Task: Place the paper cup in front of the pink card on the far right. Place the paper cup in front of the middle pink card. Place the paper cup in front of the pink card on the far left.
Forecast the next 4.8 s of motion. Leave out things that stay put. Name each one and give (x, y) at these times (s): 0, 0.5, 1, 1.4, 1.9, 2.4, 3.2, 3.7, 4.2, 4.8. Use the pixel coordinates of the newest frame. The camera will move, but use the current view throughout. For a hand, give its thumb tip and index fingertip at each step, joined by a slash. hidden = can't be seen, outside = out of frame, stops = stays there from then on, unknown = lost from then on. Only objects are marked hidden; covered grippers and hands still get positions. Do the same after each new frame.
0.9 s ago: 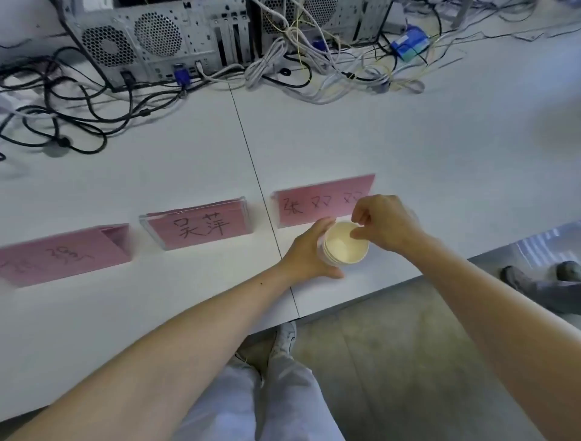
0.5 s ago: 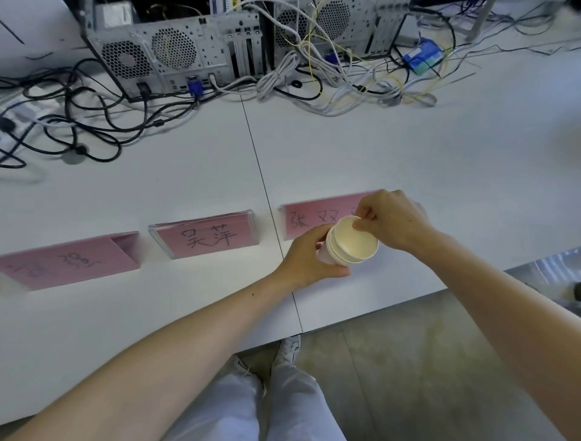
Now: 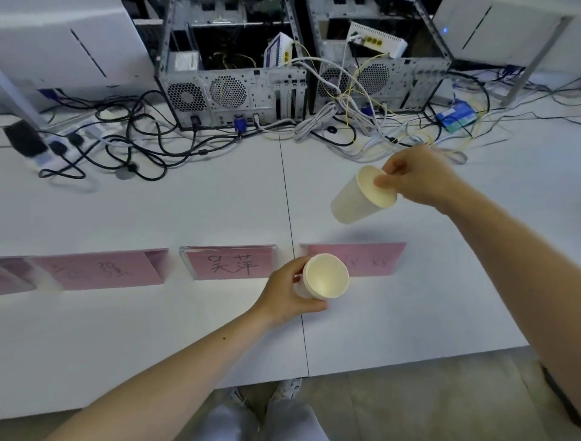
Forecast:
white paper cup: (363, 195) (340, 214) (337, 214) (335, 213) (331, 212) (331, 212) (331, 212) (331, 212) (331, 212) hidden
white paper cup: hidden hidden hidden (280, 260) (242, 198) (238, 214) (226, 212) stops
white paper cup: hidden hidden hidden hidden hidden hidden (116, 277) (42, 253) (95, 214) (88, 219)
white paper cup (stack base): (320, 278) (298, 274) (294, 259) (266, 272) (217, 276) (180, 285) (120, 288) (77, 288) (33, 270) outside
left hand: (328, 306)/(323, 261) (305, 303)/(295, 258) (304, 290)/(290, 243) (284, 293)/(268, 248) (230, 304)/(212, 260) (194, 310)/(174, 268) (140, 306)/(118, 260) (94, 304)/(71, 267) (53, 289)/(25, 255) outside
right hand: (377, 180)/(379, 184) (356, 205)/(357, 204) (292, 227)/(301, 227) (274, 243)/(277, 239) (252, 182)/(252, 182) (245, 200)/(249, 198) (127, 262)/(130, 255) (68, 222)/(68, 222) (117, 199)/(121, 198) (96, 190)/(112, 203)

